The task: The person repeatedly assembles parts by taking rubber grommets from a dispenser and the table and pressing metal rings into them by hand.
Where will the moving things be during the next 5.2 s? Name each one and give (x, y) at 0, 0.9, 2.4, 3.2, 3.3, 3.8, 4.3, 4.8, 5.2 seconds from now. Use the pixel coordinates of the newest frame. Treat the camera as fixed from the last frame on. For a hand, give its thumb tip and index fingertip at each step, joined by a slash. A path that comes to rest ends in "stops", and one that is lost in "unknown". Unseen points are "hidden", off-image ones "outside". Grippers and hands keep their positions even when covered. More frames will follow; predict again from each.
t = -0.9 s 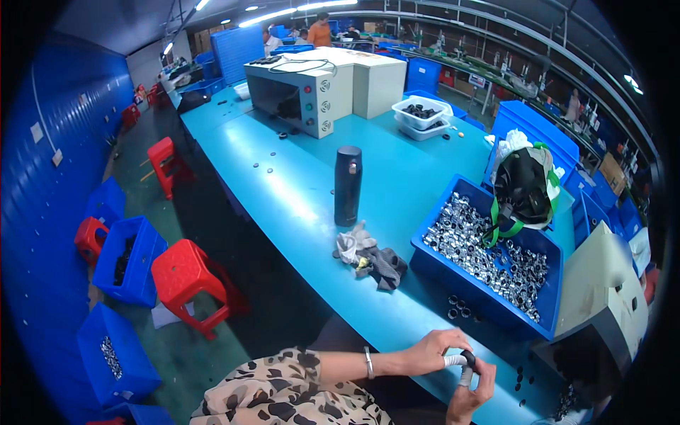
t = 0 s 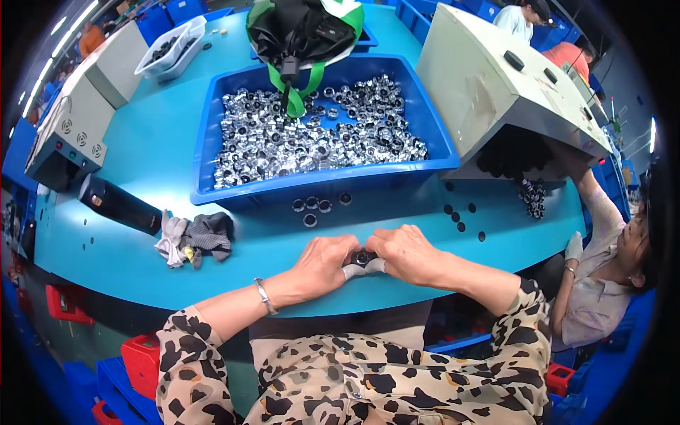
black rubber grommet with metal ring: (363, 257) (369, 253) (360, 254) (383, 290) (377, 299) hidden hidden hidden hidden
black rubber grommet: hidden hidden hidden hidden hidden (308, 337) (313, 315) (306, 286) (339, 276)
shiny metal ring: (310, 220) (310, 220) (310, 220) (310, 220) (310, 220) (310, 220) (322, 232) (333, 243) (340, 280)
left hand: (360, 268)/(356, 254) (368, 268)/(368, 255) (360, 261)/(358, 247) (373, 286)/(380, 301) (378, 302)/(376, 310) (314, 316)/(327, 325) (299, 319)/(323, 307) (290, 291)/(312, 279) (329, 279)/(344, 269)
right hand: (387, 258)/(379, 251) (385, 249)/(377, 239) (369, 259)/(366, 246) (390, 303)/(381, 277) (384, 314)/(377, 291) (365, 318)/(365, 307) (317, 216)/(316, 208) (341, 243)/(332, 234) (350, 272)/(337, 262)

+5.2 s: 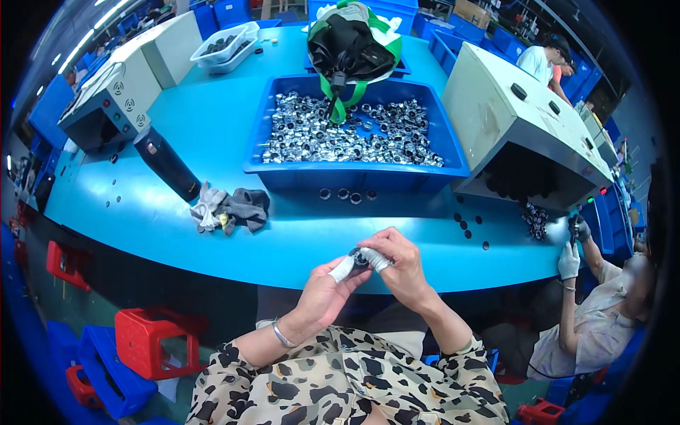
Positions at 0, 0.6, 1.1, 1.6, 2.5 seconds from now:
black rubber grommet: (359, 259) (357, 253) (370, 246) (386, 244) (370, 258)
shiny metal ring: (361, 258) (367, 253) (383, 248) (379, 250) (373, 251)
left hand: (350, 260)/(364, 254) (352, 254)/(358, 251) (379, 256)/(375, 238) (379, 254)/(383, 232) (369, 269)/(375, 249)
right hand: (369, 257)/(360, 245) (366, 262)/(363, 238) (380, 258)/(380, 237) (390, 255)/(394, 241) (392, 263)/(390, 257)

